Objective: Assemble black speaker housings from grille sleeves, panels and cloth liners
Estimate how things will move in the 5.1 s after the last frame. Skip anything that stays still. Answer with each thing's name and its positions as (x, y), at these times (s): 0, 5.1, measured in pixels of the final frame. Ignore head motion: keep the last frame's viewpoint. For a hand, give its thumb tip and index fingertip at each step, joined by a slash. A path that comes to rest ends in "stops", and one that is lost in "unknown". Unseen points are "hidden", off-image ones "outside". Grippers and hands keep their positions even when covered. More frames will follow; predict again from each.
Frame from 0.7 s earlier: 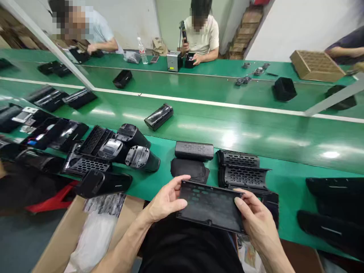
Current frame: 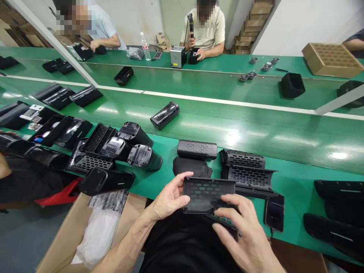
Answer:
left hand: (191, 199)/(193, 174) (197, 168)/(206, 150)
right hand: (219, 221)/(218, 214) (230, 200)/(247, 155)

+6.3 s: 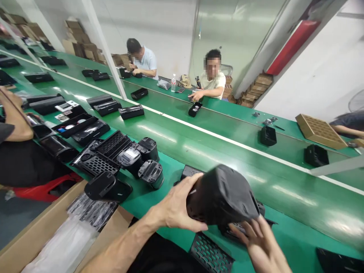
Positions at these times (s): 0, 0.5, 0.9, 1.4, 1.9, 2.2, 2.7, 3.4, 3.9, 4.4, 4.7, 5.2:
black perforated grille panel: hidden hidden hidden (204, 243) (221, 232) (249, 197) (261, 192) (280, 183) stops
black speaker housing: (222, 197) (221, 223) (226, 226) (217, 228) (229, 221) (253, 199) (263, 194) (281, 185) stops
black perforated grille panel: (211, 254) (211, 254) (211, 254) (211, 254) (211, 254) (211, 254) (211, 254) (211, 254) (210, 258) (209, 251) (208, 245) (208, 247)
black cloth liner: (188, 197) (188, 197) (188, 197) (188, 197) (188, 197) (188, 197) (189, 199) (190, 202) (206, 257) (203, 253) stops
left hand: (208, 230)/(210, 179) (195, 222)/(195, 180) (192, 217)/(191, 188) (187, 204)/(188, 198) (194, 209)/(196, 200) (199, 201)/(197, 188) (191, 205)/(190, 208) (196, 219)/(194, 225) (198, 235)/(200, 226) (199, 224)/(196, 221) (198, 219)/(194, 214) (193, 217)/(192, 215)
right hand: (247, 236)/(244, 205) (236, 239)/(241, 219) (239, 246)/(243, 227) (235, 245)/(231, 231) (239, 255)/(238, 236) (274, 211)/(269, 197) unknown

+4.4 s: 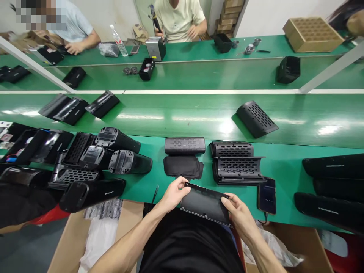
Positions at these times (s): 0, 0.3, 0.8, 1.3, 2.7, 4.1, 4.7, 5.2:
black perforated grille panel: (206, 204) (201, 202) (202, 204) (203, 198) (201, 194) (200, 198) (204, 201) (200, 193)
black cloth liner: (206, 203) (200, 203) (199, 205) (200, 199) (198, 195) (197, 198) (201, 201) (195, 194)
left hand: (191, 188)/(189, 185) (182, 188)/(181, 184) (177, 188)/(179, 185) (172, 190)/(172, 175) (183, 207)/(183, 201) (173, 185)/(175, 184) (173, 196)/(177, 182) (174, 193)/(176, 181)
right hand: (223, 197)/(222, 196) (219, 198)/(218, 190) (218, 196)/(218, 192) (222, 194)/(222, 186) (219, 192)/(221, 184) (218, 189)/(216, 184) (224, 189)/(221, 180) (207, 214)/(206, 208)

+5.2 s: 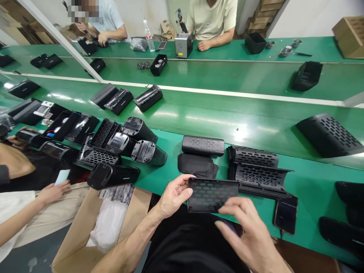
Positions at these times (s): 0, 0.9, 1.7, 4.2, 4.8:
black perforated grille panel: (213, 196) (216, 197) (217, 196) (168, 188) (187, 187)
black cloth liner: (213, 196) (216, 197) (217, 196) (168, 188) (187, 187)
black speaker housing: hidden hidden hidden (255, 196) (259, 204)
left hand: (192, 190)/(195, 179) (198, 191)/(199, 180) (194, 187)/(196, 176) (160, 166)/(190, 176) (172, 169)/(207, 181)
right hand: (223, 217)/(223, 211) (220, 213)/(217, 215) (245, 191)/(240, 193) (281, 184)/(235, 174) (278, 194)/(251, 192)

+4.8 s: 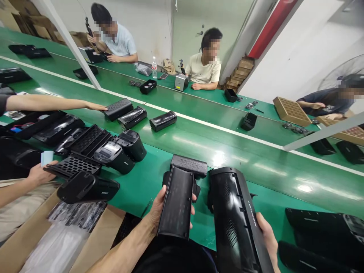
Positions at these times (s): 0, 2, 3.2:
black perforated grille panel: (177, 202) (185, 173) hidden
black speaker housing: (236, 221) (209, 184) (195, 194)
left hand: (166, 183)/(195, 198) (188, 180)/(189, 164) (179, 210)/(180, 166)
right hand: (250, 212)/(230, 210) (209, 213)/(235, 193) (212, 213)/(205, 180)

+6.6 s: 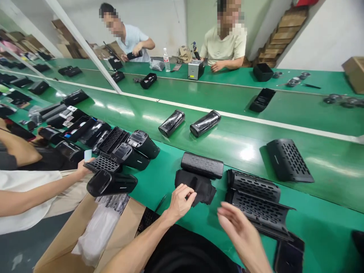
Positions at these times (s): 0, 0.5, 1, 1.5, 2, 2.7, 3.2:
black perforated grille panel: (260, 212) (260, 212) (265, 215) (275, 214) (276, 228) (280, 233) (279, 232)
black cloth liner: (195, 187) (209, 225) (258, 213) (265, 215) (263, 224) (265, 228) (265, 228)
left hand: (194, 192)/(193, 198) (202, 215)/(207, 207) (241, 198)/(242, 195) (243, 190)/(239, 190) (247, 198)/(237, 192) (240, 212)/(236, 193) (237, 209)/(236, 192)
right hand: (226, 215)/(226, 203) (222, 230)/(224, 237) (286, 217)/(285, 218) (294, 209)/(290, 209) (296, 222)/(286, 217) (306, 238)/(296, 223) (308, 236)/(296, 221)

